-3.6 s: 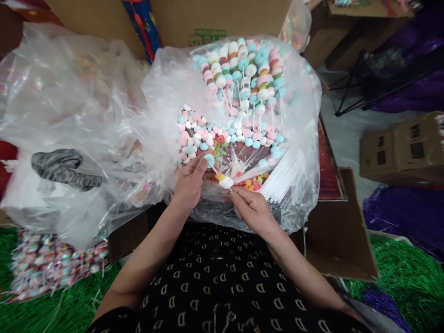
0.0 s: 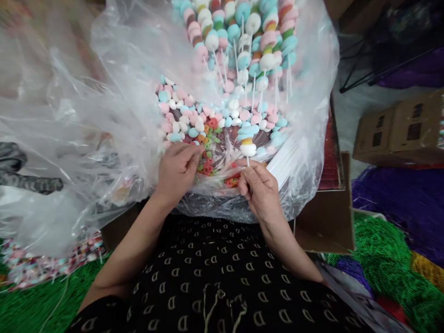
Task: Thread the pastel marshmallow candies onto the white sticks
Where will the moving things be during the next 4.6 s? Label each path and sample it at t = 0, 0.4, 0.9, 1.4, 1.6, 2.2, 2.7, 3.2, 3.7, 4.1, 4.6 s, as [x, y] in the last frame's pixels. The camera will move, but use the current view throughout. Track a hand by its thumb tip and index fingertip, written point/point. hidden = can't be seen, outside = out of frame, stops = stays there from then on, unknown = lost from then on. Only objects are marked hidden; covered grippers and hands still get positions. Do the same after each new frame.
candy skewer on white stick: [247, 144] [243, 144] [223, 164] [214, 170] [214, 171] [213, 171] [214, 171] [211, 172] [213, 177] [231, 162] [235, 160]
pair of blue marshmallows: [246, 134] [241, 134] [218, 155] [208, 163] [209, 165] [208, 165] [210, 163] [206, 163] [212, 170] [229, 156] [233, 151]
orange gummy ring: hidden hidden [191, 143] [192, 144] [195, 145] [192, 146] [200, 150] [199, 157] [213, 152] [226, 148] [230, 142]
left hand: [199, 151]/[203, 149] [203, 153]/[205, 150] [192, 146]/[194, 138] [194, 143]/[189, 142] [197, 148]/[191, 144] [193, 147]/[192, 144] [199, 149]/[200, 148] [193, 141]/[205, 146] [210, 152]/[216, 165] [196, 146]/[196, 137] [178, 145]/[179, 138]
right hand: [245, 165]/[235, 164] [242, 166]/[231, 164] [230, 186]/[220, 186] [224, 190]/[214, 192] [224, 192]/[214, 194] [223, 193]/[211, 194] [222, 193]/[211, 194] [219, 191]/[211, 194] [214, 189]/[214, 200] [229, 180]/[221, 183] [233, 177]/[227, 183]

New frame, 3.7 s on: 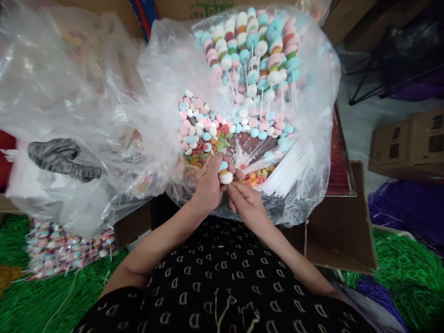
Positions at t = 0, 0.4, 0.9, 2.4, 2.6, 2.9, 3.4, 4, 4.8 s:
candy skewer on white stick: [225, 174] [241, 161] [247, 160] [247, 142] [244, 142] [242, 144] [229, 174] [233, 173] [228, 174]
pair of blue marshmallows: [223, 167] [240, 155] [243, 151] [245, 132] [241, 132] [238, 134] [224, 168] stops
orange gummy ring: [225, 152] [237, 149] [241, 143] [244, 121] [238, 122] [235, 124] [220, 162] [224, 162] [224, 161]
blue marshmallow: hidden hidden [191, 141] [221, 155] [223, 156] [225, 159] [216, 149] [214, 147] [221, 151]
white marshmallow: hidden hidden hidden [229, 162] [228, 161] [228, 160] [218, 152] [216, 151] [221, 155]
left hand: [223, 151]/[227, 163] [211, 146]/[210, 139] [192, 148]/[194, 141] [224, 156]/[223, 149] [225, 160]/[227, 150] [232, 165]/[230, 156] [220, 151]/[218, 143] [215, 152]/[215, 140] [216, 158]/[223, 147]
right hand: [225, 185]/[224, 196] [239, 176]/[231, 181] [243, 174]/[237, 181] [229, 159]/[229, 160] [228, 158]/[230, 159] [227, 158]/[229, 159] [235, 189]/[227, 196] [236, 187]/[230, 195] [227, 190]/[217, 195]

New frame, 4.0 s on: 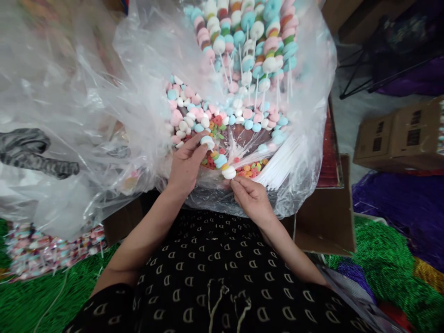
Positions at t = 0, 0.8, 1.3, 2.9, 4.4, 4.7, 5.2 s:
candy skewer on white stick: [225, 167] [220, 168] [221, 164] [210, 162] outside stops
pair of blue marshmallows: [221, 162] [219, 162] [219, 160] [208, 153] hidden hidden hidden
blue marshmallow: [206, 140] [213, 143] [216, 144] hidden hidden hidden hidden
left hand: [207, 144]/[208, 132] [209, 152]/[216, 140] [211, 152]/[219, 143] [199, 128]/[209, 139] [207, 146]/[212, 148] [208, 145]/[211, 145] [199, 136]/[199, 135]
right hand: [230, 182]/[223, 190] [220, 185]/[210, 190] [220, 179]/[213, 186] [215, 176]/[208, 182] unknown

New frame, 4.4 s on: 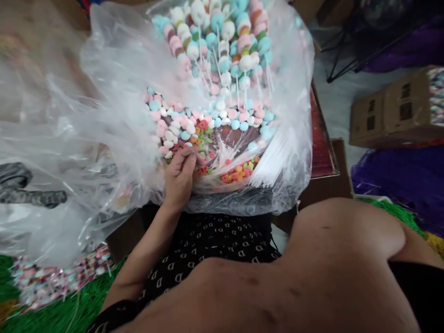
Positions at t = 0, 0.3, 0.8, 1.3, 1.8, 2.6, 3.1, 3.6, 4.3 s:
white stick: hidden hidden hidden [265, 150] [227, 140] [208, 136] [208, 146] [204, 167] [207, 168]
blue marshmallow: hidden hidden hidden hidden hidden [184, 137] [196, 152] [189, 150] [192, 152]
white marshmallow: hidden hidden hidden hidden hidden [195, 143] [200, 153] [192, 153] [195, 154]
left hand: [193, 154]/[198, 155] [193, 153]/[197, 153] [181, 146]/[182, 145] [173, 151]/[176, 146] [188, 152]/[188, 149] [187, 147]/[188, 143] [200, 156]/[198, 146] [190, 148]/[191, 141] [195, 156]/[194, 144]

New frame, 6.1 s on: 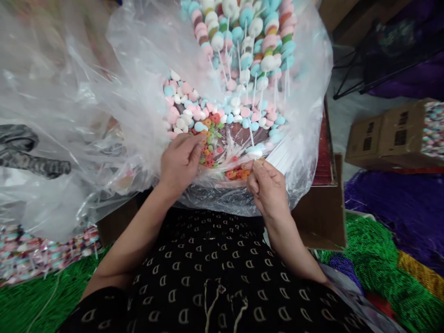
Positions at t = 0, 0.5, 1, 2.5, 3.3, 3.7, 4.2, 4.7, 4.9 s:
white stick: [253, 145] [244, 156] [219, 161] [215, 163] [220, 169] [225, 160] [235, 153] [224, 143] [206, 136]
blue marshmallow: [255, 150] [244, 156] [224, 167] [221, 172] [225, 174] [225, 162] [236, 154] [220, 134] [201, 125]
white marshmallow: [255, 154] [245, 161] [226, 171] [223, 176] [227, 177] [227, 166] [237, 159] [222, 138] [202, 129]
red-orange gummy ring: hidden hidden [209, 142] [207, 144] [211, 152] [222, 157] [233, 148] [216, 128] [194, 122]
left hand: [202, 147]/[209, 139] [206, 151]/[206, 151] [211, 143]/[204, 143] [213, 143]/[206, 145] [220, 151]/[214, 158] [215, 143]/[215, 128] [197, 133]/[200, 130] [184, 130]/[186, 124] [185, 127]/[184, 121]
right hand: [253, 158]/[245, 169] [243, 166]/[236, 178] [225, 179]/[222, 188] [224, 183]/[219, 192] [229, 186]/[226, 195] [224, 171]/[220, 181] [233, 163]/[231, 176] [216, 148]/[214, 152] [202, 142]/[200, 144]

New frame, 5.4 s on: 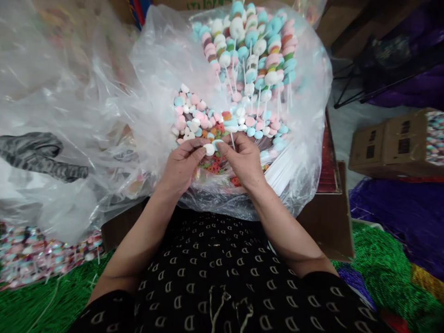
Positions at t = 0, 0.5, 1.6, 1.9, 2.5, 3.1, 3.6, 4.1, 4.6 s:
white stick: [232, 139] [235, 146] [238, 151] [238, 161] [225, 164] [227, 173] [228, 164] [224, 168] [252, 155]
blue marshmallow: [231, 124] [233, 134] [237, 139] [235, 152] [229, 173] [228, 175] [228, 166] [225, 170] [252, 158]
white marshmallow: [232, 130] [234, 138] [238, 143] [237, 156] [232, 176] [230, 179] [230, 170] [227, 173] [254, 162]
red-orange gummy ring: [227, 117] [231, 127] [236, 132] [233, 145] [227, 168] [225, 170] [226, 161] [224, 166] [251, 153]
white marshmallow: [209, 149] [215, 152] [220, 153] [208, 148] [212, 146] [220, 154] [222, 152] [222, 158] [248, 142]
blue marshmallow: [217, 144] [223, 154] [224, 157] [211, 151] [216, 149] [221, 157] [224, 156] [224, 162] [250, 148]
left hand: [209, 149]/[207, 143] [214, 146]/[215, 145] [226, 163]/[226, 147] [211, 146]/[213, 142] [217, 152]/[215, 140] [224, 157]/[226, 150] [218, 154]/[216, 137] [218, 150]/[228, 159] [209, 156]/[212, 157]
right hand: [215, 140]/[220, 146] [225, 146]/[223, 151] [222, 154]/[225, 156] [235, 165]/[224, 168] [233, 183]/[224, 186] [231, 183]/[222, 190] [228, 175]/[220, 179] [228, 179]/[221, 185] [254, 168]/[245, 171]

